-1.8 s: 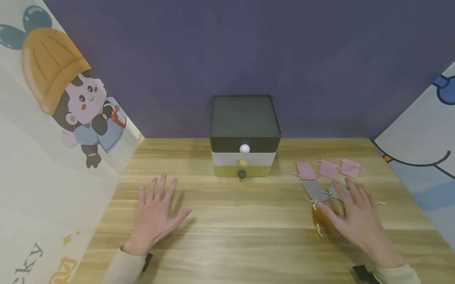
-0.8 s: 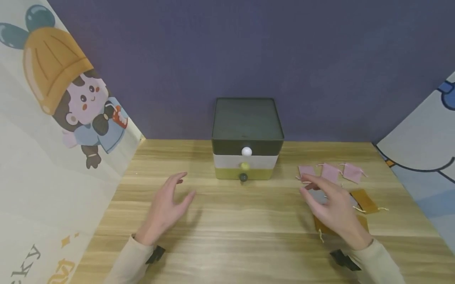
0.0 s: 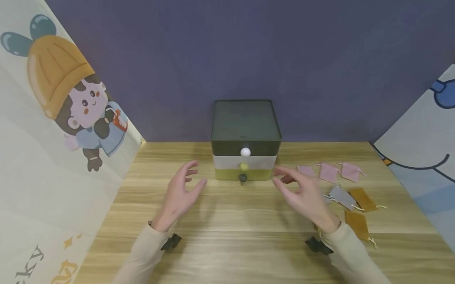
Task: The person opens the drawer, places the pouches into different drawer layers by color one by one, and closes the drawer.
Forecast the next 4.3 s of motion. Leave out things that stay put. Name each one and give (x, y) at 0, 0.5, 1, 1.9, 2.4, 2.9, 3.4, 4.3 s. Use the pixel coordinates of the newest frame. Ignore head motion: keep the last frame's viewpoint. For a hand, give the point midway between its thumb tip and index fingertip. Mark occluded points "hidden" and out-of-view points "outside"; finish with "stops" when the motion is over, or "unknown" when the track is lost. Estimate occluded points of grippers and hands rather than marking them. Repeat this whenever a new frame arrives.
left hand: (203, 170) (210, 163) (217, 151) (217, 150) (217, 154) (213, 152) (210, 140) (210, 143)
right hand: (278, 176) (266, 171) (259, 165) (247, 156) (247, 157) (247, 160) stops

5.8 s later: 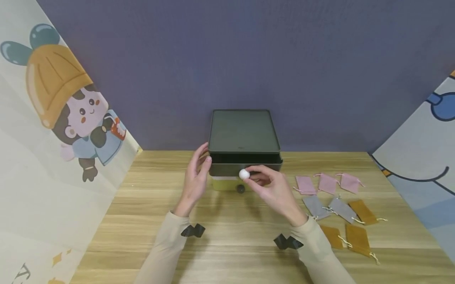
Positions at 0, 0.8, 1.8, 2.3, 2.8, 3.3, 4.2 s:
dark green drawer with white knob: (245, 166) (246, 168) (246, 175) (247, 177) stops
right hand: (246, 178) (247, 182) (248, 196) (250, 200) (249, 204) (254, 206) (275, 208)

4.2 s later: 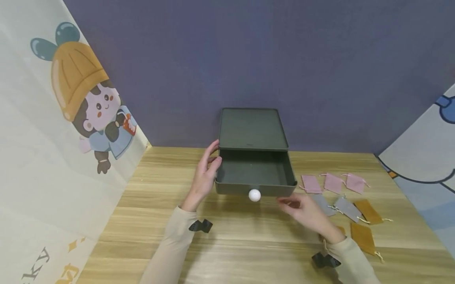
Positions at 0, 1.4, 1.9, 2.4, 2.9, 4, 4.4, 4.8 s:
pink drawstring pouch: (311, 184) (311, 184) (311, 184) (310, 181) (309, 183) (308, 180) (309, 175) (311, 170)
right hand: (281, 205) (314, 184) (313, 188) (311, 190) (311, 190) (314, 182) (316, 178) (317, 176)

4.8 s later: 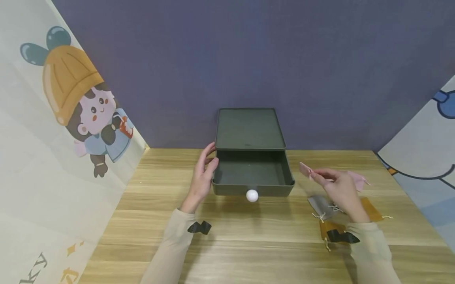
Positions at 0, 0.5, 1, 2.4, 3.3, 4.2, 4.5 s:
pink drawstring pouch: (306, 170) (307, 166) (303, 165) (296, 164) (280, 159) (270, 156) (265, 157)
right hand: (315, 174) (316, 172) (315, 172) (307, 174) (290, 168) (279, 165) (274, 166)

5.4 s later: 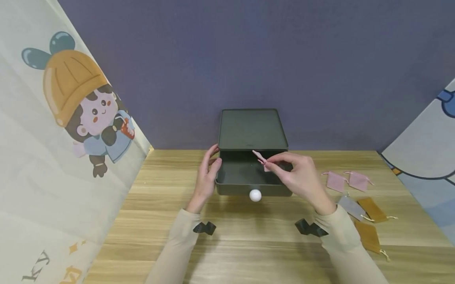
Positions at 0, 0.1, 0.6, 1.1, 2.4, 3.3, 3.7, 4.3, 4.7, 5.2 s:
pink drawstring pouch: (260, 159) (259, 159) (255, 162) (256, 170) stops
right hand: (269, 166) (268, 166) (262, 167) (262, 167) (278, 162) (297, 163) (317, 160) (337, 162) (346, 170) (347, 174)

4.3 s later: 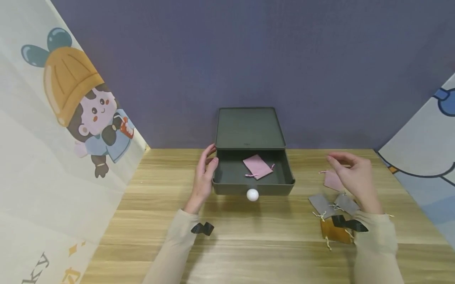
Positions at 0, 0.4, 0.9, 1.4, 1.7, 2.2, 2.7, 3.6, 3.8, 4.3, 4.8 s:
pink drawstring pouch: (333, 181) (333, 181) (333, 181) (333, 181) (333, 181) (330, 179) (330, 179) (324, 177) (323, 175) (323, 171) (322, 167)
right hand: (334, 156) (342, 164) (343, 168) (344, 176) (342, 178) (340, 183) (338, 184) (334, 180) (333, 179) (333, 175) (332, 171)

